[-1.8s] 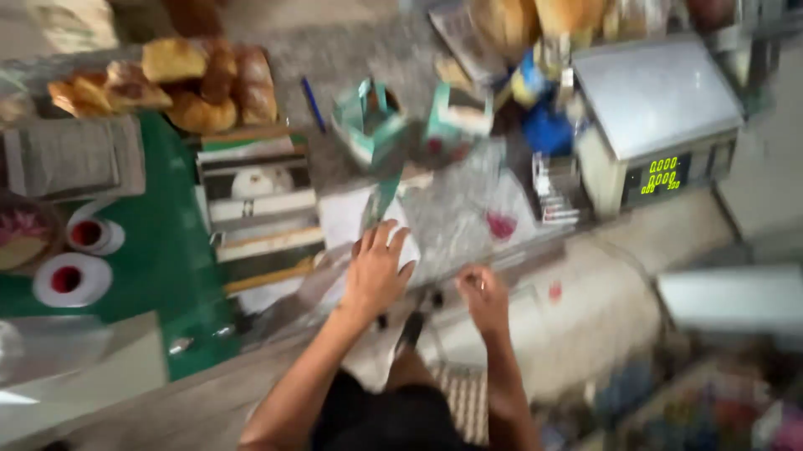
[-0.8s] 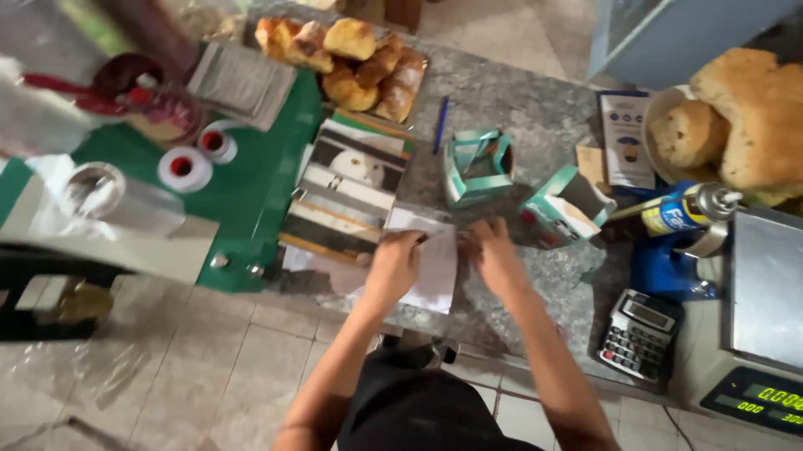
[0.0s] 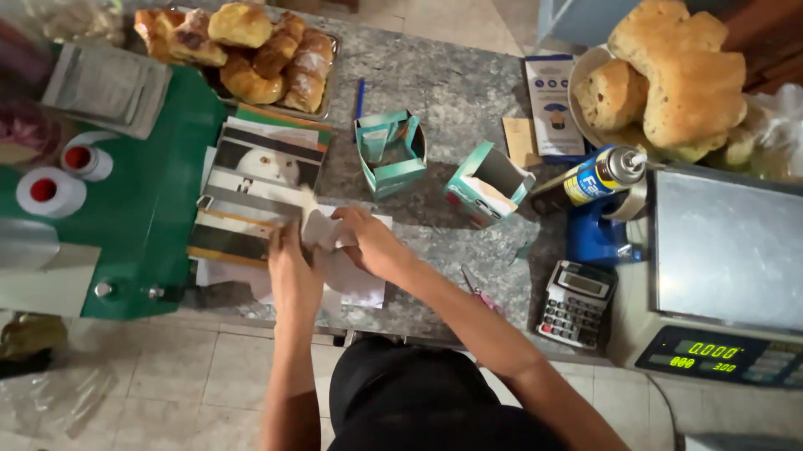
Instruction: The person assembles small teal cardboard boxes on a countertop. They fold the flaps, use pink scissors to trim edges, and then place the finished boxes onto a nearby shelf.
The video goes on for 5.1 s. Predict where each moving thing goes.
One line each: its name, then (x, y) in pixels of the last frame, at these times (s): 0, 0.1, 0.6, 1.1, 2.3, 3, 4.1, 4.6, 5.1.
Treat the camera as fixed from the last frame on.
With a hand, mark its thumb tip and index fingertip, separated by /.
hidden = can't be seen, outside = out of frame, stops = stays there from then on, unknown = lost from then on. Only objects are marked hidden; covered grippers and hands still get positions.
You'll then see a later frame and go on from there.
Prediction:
teal cardboard box: (488, 184) (488, 184) (502, 186) (483, 229) (470, 248) (473, 244) (487, 229) stops
small teal cardboard strip: hidden hidden hidden hidden hidden (481, 248) (415, 287) (321, 261) (321, 261)
left hand: (318, 248)/(297, 219) (301, 248)/(291, 220) (503, 201)/(515, 181) (485, 259)/(479, 261) (479, 261)/(473, 191) (476, 265)/(476, 198) (480, 269)/(459, 189) (484, 272)/(447, 189) (503, 272)/(493, 268)
right hand: (342, 246)/(331, 214) (344, 255)/(336, 216) (507, 241)/(528, 202) (503, 258)/(508, 260) (465, 229)/(462, 228) (484, 240)/(480, 240) (422, 285)/(414, 275) (438, 294)/(445, 286) (494, 272)/(508, 268)

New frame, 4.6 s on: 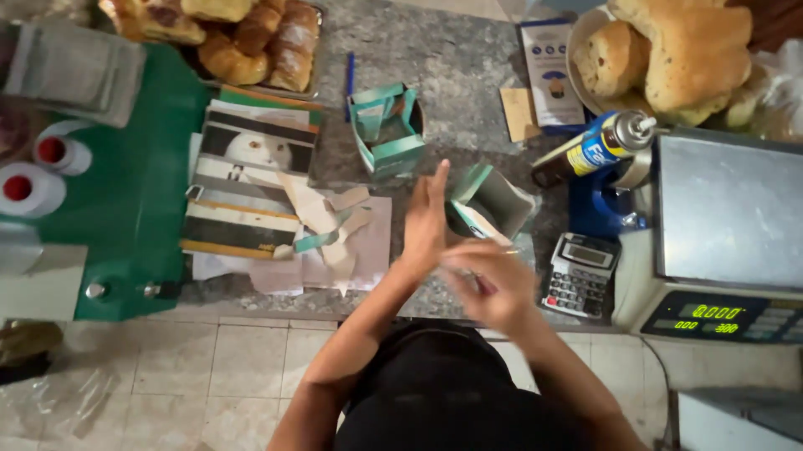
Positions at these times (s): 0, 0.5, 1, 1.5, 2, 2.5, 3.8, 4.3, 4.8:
torn teal cardboard flap: hidden hidden hidden hidden hidden hidden (458, 196) (459, 189) (420, 141)
left hand: (483, 246)/(442, 162) (502, 244)/(492, 241) (505, 234)/(506, 232) (505, 229)/(506, 227) (471, 185)/(459, 157) (464, 198)/(466, 183) (474, 200)/(468, 193) (464, 186)/(464, 177) (421, 161)/(415, 152)
right hand: (439, 270)/(445, 262) (493, 245)/(508, 240) (494, 238)/(503, 242) (501, 234)/(512, 232) (501, 224)/(510, 219) (523, 206)/(515, 191) (471, 214)/(482, 211) stops

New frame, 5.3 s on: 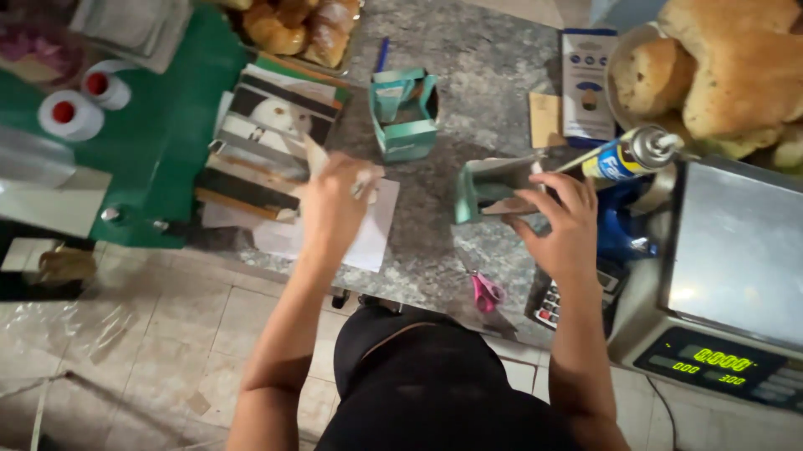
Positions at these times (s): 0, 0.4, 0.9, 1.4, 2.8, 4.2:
teal cardboard box: (499, 188) (501, 188) (479, 187) (487, 188) (496, 193) (497, 191)
torn teal cardboard flap: (363, 184) (331, 191) stops
left hand: (378, 184)/(373, 172) (483, 217)/(482, 210) (470, 211)/(464, 207) (450, 206)/(460, 195) (461, 201)/(469, 197) (475, 214)/(480, 207)
right hand: (506, 217)/(519, 193) (488, 215)/(489, 204) (467, 208)/(471, 203) (480, 211)/(484, 202) (491, 208)/(487, 201) (508, 215)/(507, 212)

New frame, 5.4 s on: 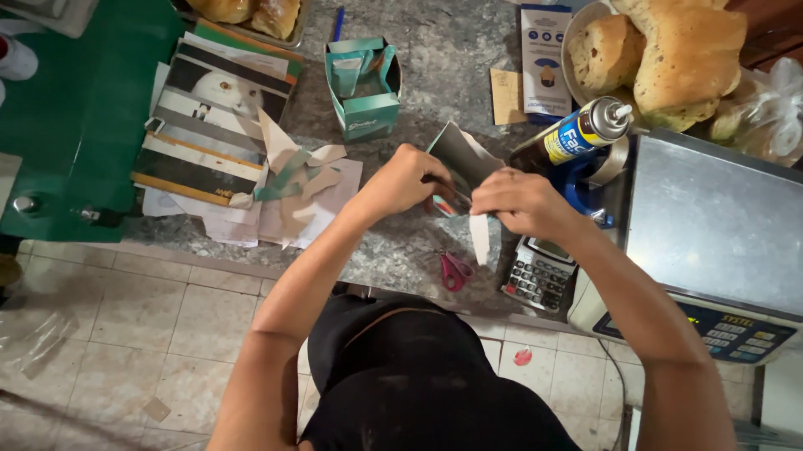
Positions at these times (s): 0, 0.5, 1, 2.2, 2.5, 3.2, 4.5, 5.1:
teal cardboard box: (464, 169) (455, 170) (455, 170) (444, 151) (445, 147) (431, 167) (453, 183) (455, 182)
pink scissors: (453, 268) (453, 268) (453, 268) (470, 253) (471, 254) (526, 228) (515, 242) (501, 233)
pale torn cardboard strip: (479, 237) (350, 204) (270, 159) stops
left hand: (447, 187)/(454, 188) (410, 234)/(392, 215) (357, 254)/(343, 240) (409, 197)/(425, 172) (460, 190)/(459, 184) (439, 161)/(438, 160) (437, 229)/(434, 218) (453, 212)/(450, 217)
right hand: (485, 195)/(471, 212) (348, 202)/(359, 184) (395, 225)/(393, 204) (474, 267)/(474, 249) (483, 268)/(481, 253) (532, 247)/(532, 217) (524, 264)/(527, 235) (516, 247)/(504, 215)

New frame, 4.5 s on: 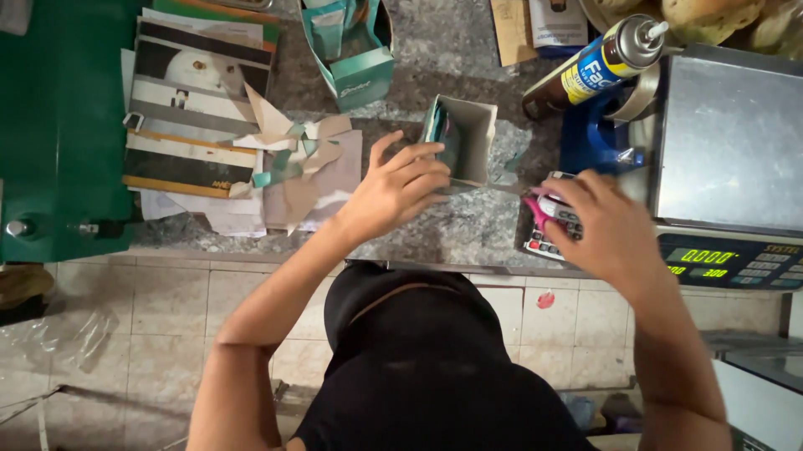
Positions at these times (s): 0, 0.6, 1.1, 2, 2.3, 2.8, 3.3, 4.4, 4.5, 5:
teal cardboard box: (459, 142) (461, 140) (464, 143) (466, 164) (462, 159) (463, 159) (465, 160) (457, 130) stops
pink scissors: (533, 198) (519, 192) (529, 199) (532, 205) (532, 180) (523, 208) (514, 231) (500, 189) stops
left hand: (448, 196)/(443, 185) (464, 175)/(460, 181) (464, 178)/(463, 178) (474, 184)/(471, 187) (469, 170)/(467, 175) unknown
right hand: (545, 221)/(547, 189) (535, 204)/(519, 171) (540, 205)/(523, 176) (541, 193)/(526, 176) (545, 169)/(529, 162) unknown

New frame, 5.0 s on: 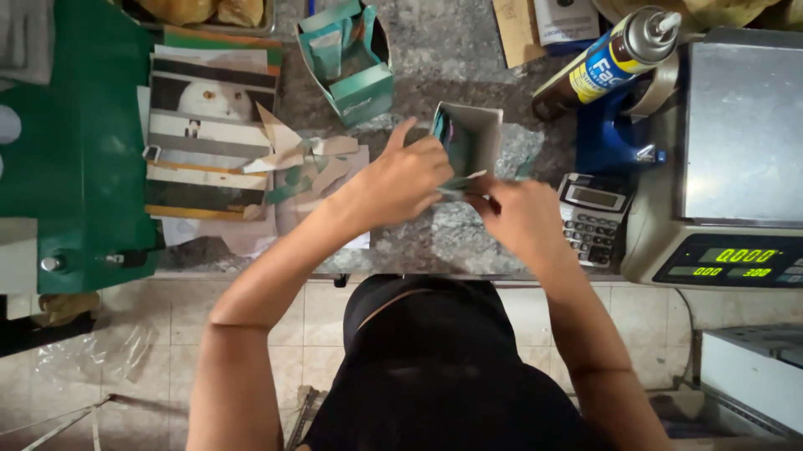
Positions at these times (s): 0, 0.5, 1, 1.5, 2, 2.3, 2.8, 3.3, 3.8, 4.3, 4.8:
teal cardboard box: (465, 148) (463, 145) (467, 147) (469, 141) (469, 138) (469, 137) (465, 144) (464, 140) (467, 139) (452, 121) (450, 137)
thin teal cardboard sliver: (464, 179) (468, 167) (472, 144) (478, 146) (482, 158) (483, 172) (463, 213) (452, 218) (464, 207) (463, 200) (469, 196)
teal and purple packets: (448, 133) (448, 133) (448, 133) (448, 133) (448, 133) (448, 133) (448, 133) (447, 142) (455, 144) (478, 138) (581, 145)
left hand: (439, 200)/(442, 178) (456, 172)/(439, 172) (466, 169)/(441, 177) (464, 164)/(441, 174) (460, 167)/(454, 171) (462, 170)/(459, 172) (440, 181)/(437, 188) (437, 190)/(431, 190) (443, 185)/(439, 186) stops
right hand: (470, 199)/(481, 197) (485, 200)/(486, 199) (502, 189)/(505, 188) (508, 181)/(511, 185) (509, 181)/(509, 182) (509, 178)/(507, 182) (478, 179)/(485, 157) (452, 169)/(439, 140) (458, 179)/(463, 151) (496, 140)/(516, 142) (599, 150)/(632, 140)

